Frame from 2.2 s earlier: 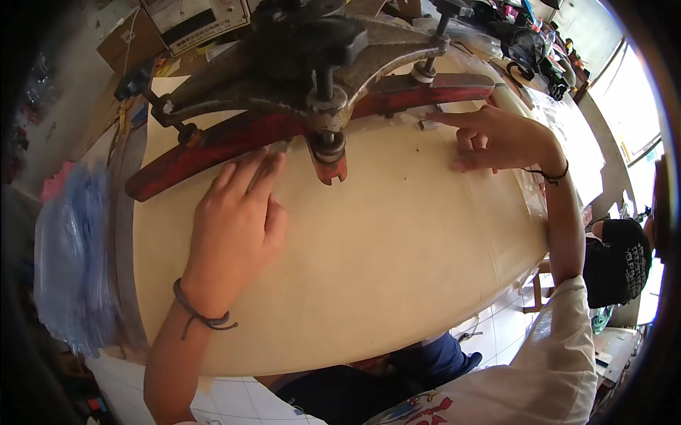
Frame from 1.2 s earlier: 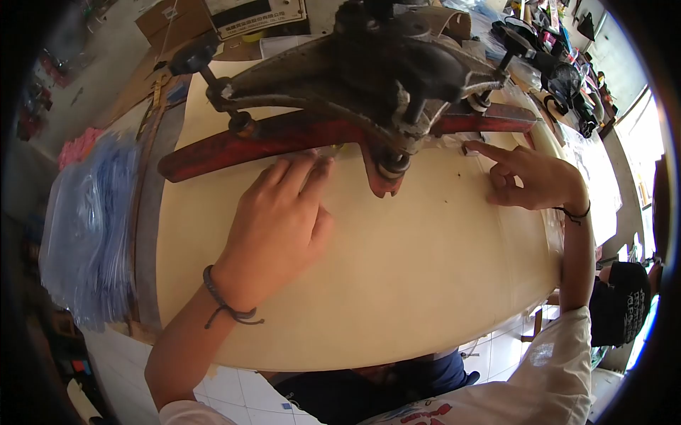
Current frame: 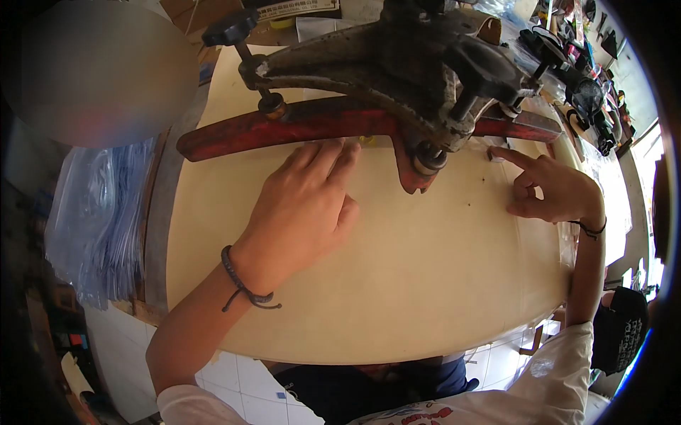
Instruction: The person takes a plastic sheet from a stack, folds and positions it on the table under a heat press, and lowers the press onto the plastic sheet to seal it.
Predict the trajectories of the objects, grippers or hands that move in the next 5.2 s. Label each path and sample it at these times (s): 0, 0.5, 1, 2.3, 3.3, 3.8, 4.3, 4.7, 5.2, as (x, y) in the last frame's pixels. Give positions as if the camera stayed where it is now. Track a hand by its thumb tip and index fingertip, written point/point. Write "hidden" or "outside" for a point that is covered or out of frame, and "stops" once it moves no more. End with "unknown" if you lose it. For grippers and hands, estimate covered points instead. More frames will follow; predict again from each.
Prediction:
clear plastic sheet: (385, 141) (382, 144) (446, 142) (395, 132) (397, 134) (385, 142) stops
left hand: (333, 193)/(354, 145) (337, 193)/(354, 145) (353, 191)/(370, 144) (296, 200)/(326, 157) (278, 202)/(310, 149) (274, 202)/(308, 149) (274, 205)/(311, 149) stops
right hand: (519, 211)/(499, 157) (519, 213)/(500, 153) (518, 213)/(500, 152) (530, 206)/(516, 147) (535, 209)/(515, 149) (519, 210)/(497, 152) stops

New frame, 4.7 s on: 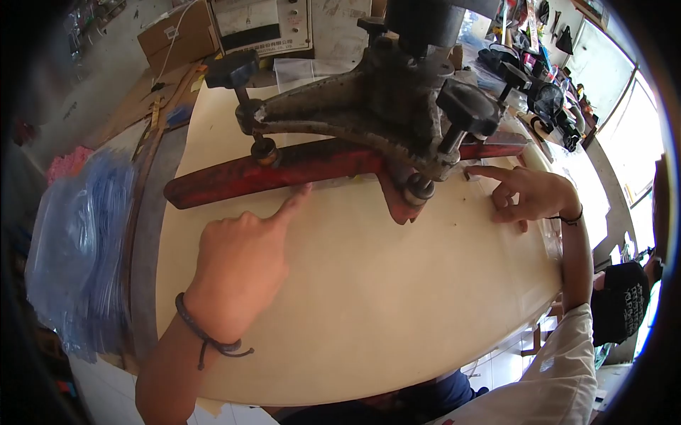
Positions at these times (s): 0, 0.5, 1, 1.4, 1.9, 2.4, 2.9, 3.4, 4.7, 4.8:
clear plastic sheet: (367, 180) (370, 178) (369, 178) (368, 179) (368, 178) (349, 184) (318, 201) (311, 208) hidden hidden
left hand: (259, 250)/(302, 185) (262, 249)/(301, 187) (263, 251)/(303, 187) (259, 249)/(304, 188) (263, 247)/(299, 190) (269, 243)/(295, 183) (269, 258)/(277, 230) (272, 262)/(275, 239) (321, 223)/(351, 179) (318, 225)/(348, 182)
right hand: (500, 221)/(471, 167) (499, 220)/(472, 170) (502, 220)/(472, 169) (500, 219)/(474, 169) (501, 227)/(483, 201) (443, 239)/(445, 221) (437, 240)/(446, 221) (438, 240)/(446, 219) (435, 257)/(428, 241) (451, 247)/(443, 228)

